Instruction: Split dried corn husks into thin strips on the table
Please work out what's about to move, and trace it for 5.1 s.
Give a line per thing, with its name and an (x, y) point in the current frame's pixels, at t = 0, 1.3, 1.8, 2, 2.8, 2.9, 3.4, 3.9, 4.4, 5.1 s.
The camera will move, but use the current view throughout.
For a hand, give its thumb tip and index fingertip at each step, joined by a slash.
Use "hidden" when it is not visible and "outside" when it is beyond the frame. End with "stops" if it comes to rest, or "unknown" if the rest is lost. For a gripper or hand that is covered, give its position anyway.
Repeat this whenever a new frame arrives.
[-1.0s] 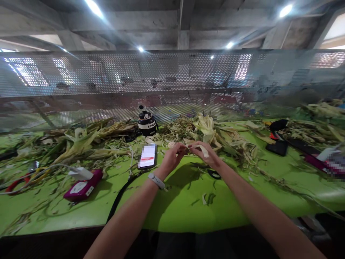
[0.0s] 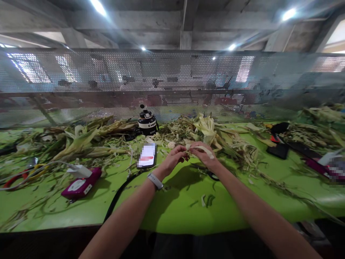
left hand: (188, 154)/(187, 152) (184, 149)/(181, 146) (187, 156)/(189, 154) (188, 154)/(188, 147) (189, 151)/(187, 152) (188, 150)/(187, 152) (179, 148)/(179, 150) (182, 150)/(179, 154) (183, 151)/(180, 154) (191, 155)/(183, 152)
right hand: (190, 150)/(190, 150) (189, 153)/(188, 155) (189, 152)/(189, 154) (190, 150)/(190, 152) (191, 147)/(193, 150) (191, 147)/(194, 146) (197, 145)/(196, 141) (196, 146)/(196, 140) (195, 146)/(196, 146) (189, 153)/(192, 156)

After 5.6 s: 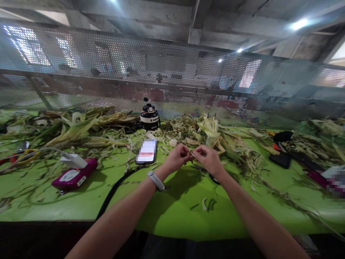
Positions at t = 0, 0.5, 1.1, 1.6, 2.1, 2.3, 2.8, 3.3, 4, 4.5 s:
pale dried corn husk strip: (191, 154) (193, 157) (196, 160) (208, 180) (205, 162) (201, 155) (199, 154) (200, 156) (196, 152) (194, 151)
left hand: (195, 157)/(187, 152) (197, 160)/(190, 155) (198, 163)/(195, 155) (211, 182)/(203, 189) (202, 165)/(201, 166) (195, 157)/(196, 156) (194, 150)/(195, 153) (201, 157)/(194, 168) (195, 150)/(193, 152) (190, 145)/(189, 150)
right hand: (193, 152)/(194, 155) (193, 152)/(195, 149) (193, 154)/(193, 156) (197, 148)/(197, 150) (198, 149)/(198, 143) (198, 151)/(194, 146) (203, 148)/(201, 150) (201, 145)/(198, 146) (200, 148)/(199, 154) (197, 152)/(197, 158)

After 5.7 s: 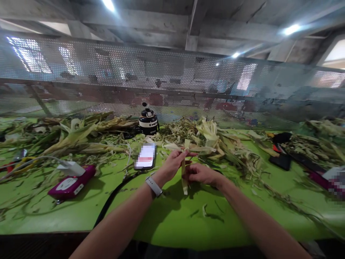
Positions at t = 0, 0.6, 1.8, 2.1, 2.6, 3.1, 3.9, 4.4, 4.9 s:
pale dried corn husk strip: (185, 168) (197, 168) (197, 166) (200, 161) (192, 150) (193, 157) (189, 154) (189, 171) (193, 157)
left hand: (191, 150)/(193, 156) (205, 169)/(198, 176) (198, 156)/(195, 164) (200, 157)/(197, 166) (189, 149)/(192, 158) (194, 153)/(187, 159) (188, 149)/(187, 153) (190, 150)/(188, 153) (195, 156)/(193, 161)
right hand: (182, 180)/(186, 181) (192, 159)/(189, 159) (196, 154)/(201, 163) (197, 152)/(201, 158) (203, 145)/(205, 151) (193, 158)/(193, 161) (195, 154)/(196, 158) (184, 167)/(189, 172) (195, 154)/(194, 154)

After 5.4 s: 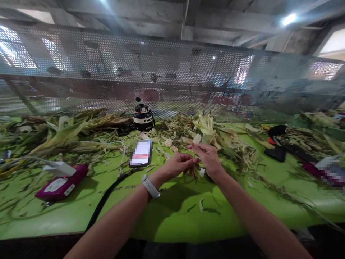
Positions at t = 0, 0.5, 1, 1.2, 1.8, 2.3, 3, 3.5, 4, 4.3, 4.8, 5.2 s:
pale dried corn husk strip: (196, 157) (193, 153) (193, 159) (192, 155) (192, 154) (180, 153) (183, 152) (185, 145) (188, 143) (189, 143) (190, 143) (185, 143)
left hand: (201, 161)/(196, 171) (195, 154)/(193, 161) (193, 152)/(193, 159) (190, 149)/(189, 156) (191, 151)/(191, 157) (182, 142)/(180, 144) (181, 143)/(178, 142) (185, 148)/(183, 147) (187, 150)/(186, 149) (187, 152)/(188, 148) (190, 151)/(189, 152) (183, 145)/(179, 145)
right hand: (191, 145)/(188, 150) (192, 144)/(197, 152) (194, 144)/(197, 151) (193, 152)/(192, 149) (194, 145)/(195, 146) (180, 162)/(181, 165) (181, 160)/(182, 162) (192, 147)/(193, 149) (191, 147)/(193, 150) (192, 145)/(193, 149) (192, 146)/(194, 149) (192, 146)/(200, 132)

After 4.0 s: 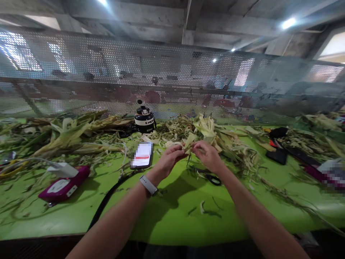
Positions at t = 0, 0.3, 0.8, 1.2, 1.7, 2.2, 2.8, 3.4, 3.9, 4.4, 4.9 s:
pale dried corn husk strip: (189, 145) (190, 145) (191, 145) (186, 145) (185, 146) (186, 148) (192, 151) (192, 157) (189, 155) (182, 151) (182, 151)
left hand: (187, 152)/(187, 151) (188, 154)/(189, 150) (191, 153)/(190, 154) (184, 147)/(180, 147) (183, 148)/(178, 147) (183, 155)/(186, 153) (190, 156)/(192, 153) (192, 153)/(188, 152) (187, 148)/(183, 148) (180, 147)/(177, 145) (176, 143)/(172, 142)
right hand: (191, 149)/(193, 152) (193, 147)/(194, 151) (192, 148)/(195, 151) (193, 148)/(201, 134) (191, 150)/(195, 140) (190, 153)/(189, 153) (195, 146)/(195, 147) (194, 146)/(196, 145) (190, 150)/(198, 137) (185, 154)/(202, 135) (193, 148)/(205, 136)

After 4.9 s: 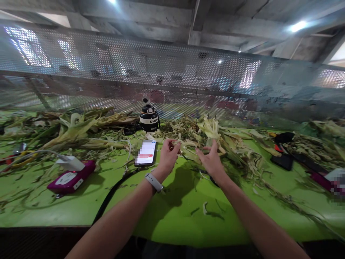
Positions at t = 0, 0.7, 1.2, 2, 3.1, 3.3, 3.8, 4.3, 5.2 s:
pale dried corn husk strip: (185, 151) (187, 154) (195, 154) (194, 151) (190, 151) (190, 150) (191, 153) (192, 153) (191, 150)
left hand: (181, 143)/(176, 142) (189, 149)/(184, 148) (193, 152)/(191, 153) (191, 151)/(186, 150) (194, 152)/(186, 150) (193, 153)/(185, 149) (192, 154)/(187, 151) (193, 157)/(189, 153) (192, 156)/(190, 147)
right hand: (197, 149)/(209, 137) (190, 156)/(190, 158) (196, 149)/(196, 152) (200, 144)/(196, 145) (195, 150)/(195, 148) (193, 152)/(193, 148) (192, 154)/(194, 155) (194, 152)/(197, 149) (195, 152)/(197, 147)

